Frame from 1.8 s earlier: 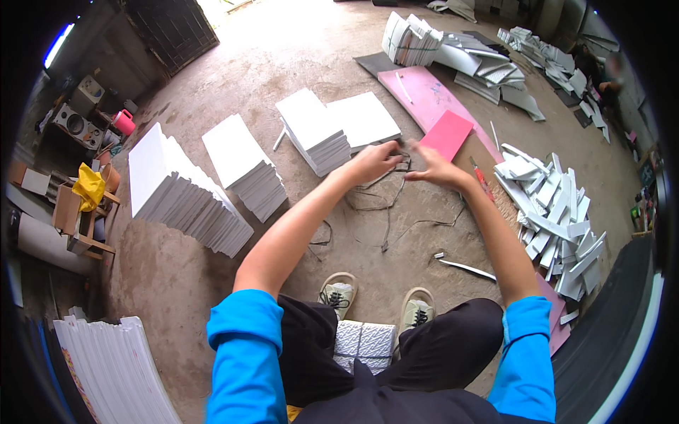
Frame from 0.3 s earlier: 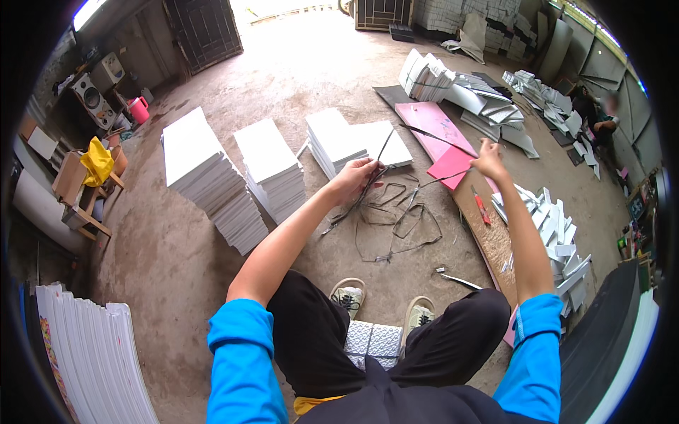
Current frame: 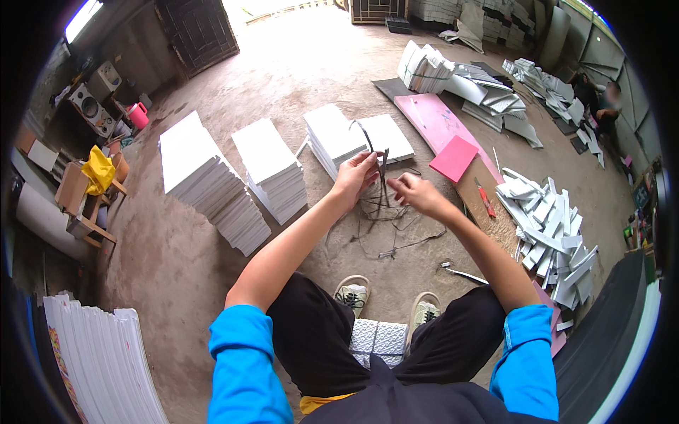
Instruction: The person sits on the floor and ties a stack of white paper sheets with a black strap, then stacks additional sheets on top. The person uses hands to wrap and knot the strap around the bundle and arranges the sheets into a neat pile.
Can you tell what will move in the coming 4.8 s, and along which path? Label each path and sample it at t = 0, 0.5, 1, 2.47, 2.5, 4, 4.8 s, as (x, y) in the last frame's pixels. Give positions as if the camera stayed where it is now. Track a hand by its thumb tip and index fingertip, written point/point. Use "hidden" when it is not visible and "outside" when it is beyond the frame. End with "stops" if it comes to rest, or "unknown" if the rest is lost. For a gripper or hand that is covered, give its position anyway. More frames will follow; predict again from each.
left hand: (374, 153)/(380, 154) (355, 145)/(357, 146) (368, 152)/(376, 161) (371, 152)/(374, 154) (372, 152)/(375, 154) (376, 165)/(375, 163) (389, 165)/(391, 165)
right hand: (390, 180)/(399, 187) (383, 193)/(386, 197) (388, 184)/(388, 196) (429, 164)/(435, 156) (419, 169)/(430, 158) (423, 175)/(423, 169) (421, 178)/(419, 171)

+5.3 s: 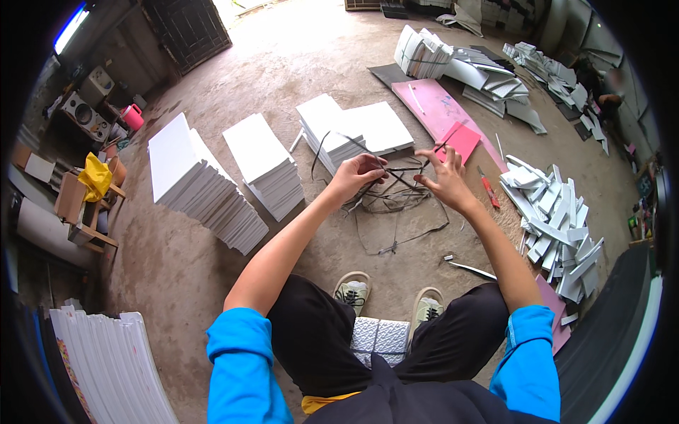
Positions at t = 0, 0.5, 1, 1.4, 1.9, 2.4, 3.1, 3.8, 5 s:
long black strap: (395, 184) (402, 182) (417, 187) (408, 197) (401, 190) (407, 195) (408, 196) (411, 186) (400, 174)
red utility knife: (488, 188) (488, 188) (488, 188) (488, 188) (488, 188) (488, 188) (487, 184) (485, 204) (435, 185)
left hand: (384, 170)/(386, 164) (397, 164)/(397, 161) (430, 184)/(430, 189) (413, 187)/(416, 197) (406, 174)/(406, 181) (403, 193)/(414, 206) (432, 203)/(432, 204) (420, 181)/(417, 181) (396, 130)/(392, 128)
right hand: (417, 175)/(423, 158) (419, 183)/(418, 177) (451, 205)/(459, 187) (434, 201)/(432, 206) (423, 201)/(423, 201) (434, 211)/(435, 212) (485, 198)/(491, 190) (486, 182)/(481, 186) (426, 150)/(412, 130)

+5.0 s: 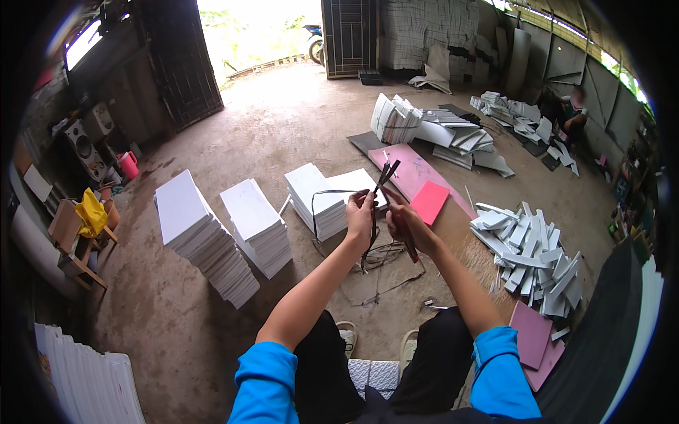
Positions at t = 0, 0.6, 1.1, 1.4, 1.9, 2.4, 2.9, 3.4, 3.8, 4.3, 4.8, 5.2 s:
long black strap: (376, 228) (378, 234) (383, 242) (382, 241) (389, 239) (391, 247) (374, 252) (393, 250) (400, 242) (392, 252) stops
red utility knife: (404, 233) (411, 221) (421, 231) (417, 230) (424, 231) (429, 238) (445, 238) (449, 244) (476, 255) (471, 271) (476, 275) (476, 275)
short black strap offcuts: hidden hidden hidden hidden hidden hidden hidden hidden hidden hidden (460, 270) (496, 253)
left hand: (371, 192)/(368, 191) (370, 192)/(380, 200) (383, 204)/(387, 215) (383, 204)/(389, 215) (391, 213)/(390, 224) (399, 214)/(395, 224) (409, 225)/(401, 232) (421, 217)/(414, 223) (447, 231)/(440, 236) (448, 265)/(442, 272) (457, 270)/(452, 272) (450, 266)/(449, 271)
right hand: (394, 205)/(384, 191) (392, 213)/(388, 194) (393, 222)/(389, 204) (393, 222)/(389, 208) (400, 223)/(396, 207) (401, 221)/(412, 222) (441, 242)/(445, 242) (441, 247)/(449, 249) (474, 267)/(476, 254) (467, 277)/(472, 267) (465, 266)/(464, 270) (504, 256)/(510, 258)

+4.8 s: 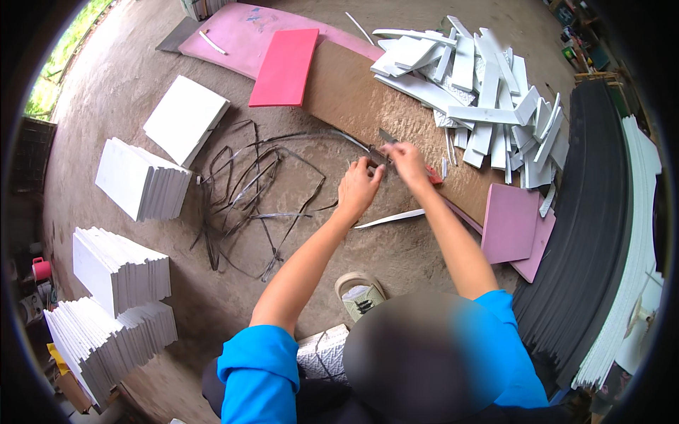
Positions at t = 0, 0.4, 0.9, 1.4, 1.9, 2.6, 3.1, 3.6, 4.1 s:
long black strap: (255, 185) (253, 182) (239, 212) (195, 245) (177, 246) (230, 189) (261, 204) (252, 200) (251, 190)
short black strap offcuts: (379, 155) (432, 105) hidden hidden hidden hidden hidden hidden hidden
left hand: (374, 163)/(367, 164) (359, 160)/(362, 163) (289, 172)/(264, 153) (135, 278)/(133, 277) (129, 290)/(131, 291) (209, 209)/(203, 203) (232, 230)/(225, 227) (248, 203)/(241, 201) (191, 239)/(189, 237)
right hand: (386, 144)/(387, 148) (448, 108)/(458, 108) (313, 155)/(311, 160) (252, 96)/(276, 77) outside (437, 3)/outside (376, 123)/(377, 121) (274, 195)/(256, 164) (443, 94)/(449, 88)

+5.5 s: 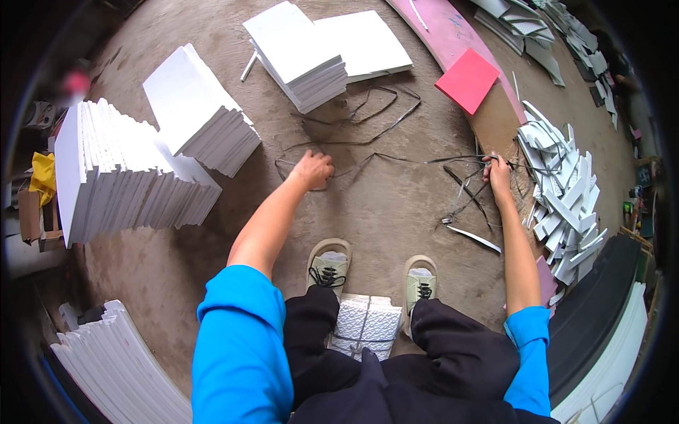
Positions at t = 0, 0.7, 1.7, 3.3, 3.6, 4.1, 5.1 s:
long black strap: (393, 158) (397, 160) (376, 158) (280, 165) stops
left hand: (327, 177)/(328, 171) (317, 160)/(311, 152) (325, 166)/(319, 169) (98, 249)/(79, 245) (89, 233)/(76, 225) (89, 242)/(76, 232) (84, 219)/(85, 211)
right hand: (493, 153)/(484, 159) (471, 154)/(466, 158) (425, 164)/(429, 158) (116, 157)/(111, 129) (107, 142)/(106, 120) (102, 150)/(111, 122) (116, 126)/(129, 104)

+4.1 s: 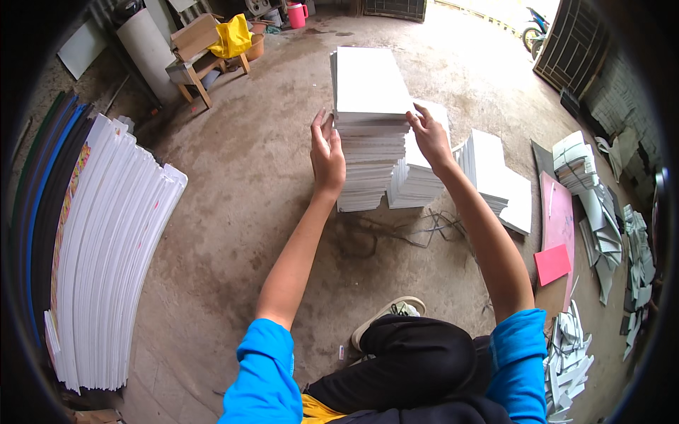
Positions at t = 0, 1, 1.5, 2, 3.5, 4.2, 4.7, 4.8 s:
batch of white sheets: (371, 84) (379, 87) (406, 110) (530, 240) (485, 282) (477, 292) stops
left hand: (334, 130)/(326, 111) (350, 117)/(337, 112) (384, 122)/(360, 121) (509, 257)/(509, 227) (472, 258)/(471, 236) (346, 157)/(330, 132) (347, 149)/(331, 126) (343, 150)/(330, 129)
right hand: (408, 113)/(415, 106) (419, 114)/(425, 110) (466, 140)/(461, 131) (521, 268)/(536, 253) (496, 274)/(507, 272) (407, 137)/(415, 124) (408, 131)/(409, 120) (405, 132)/(407, 124)

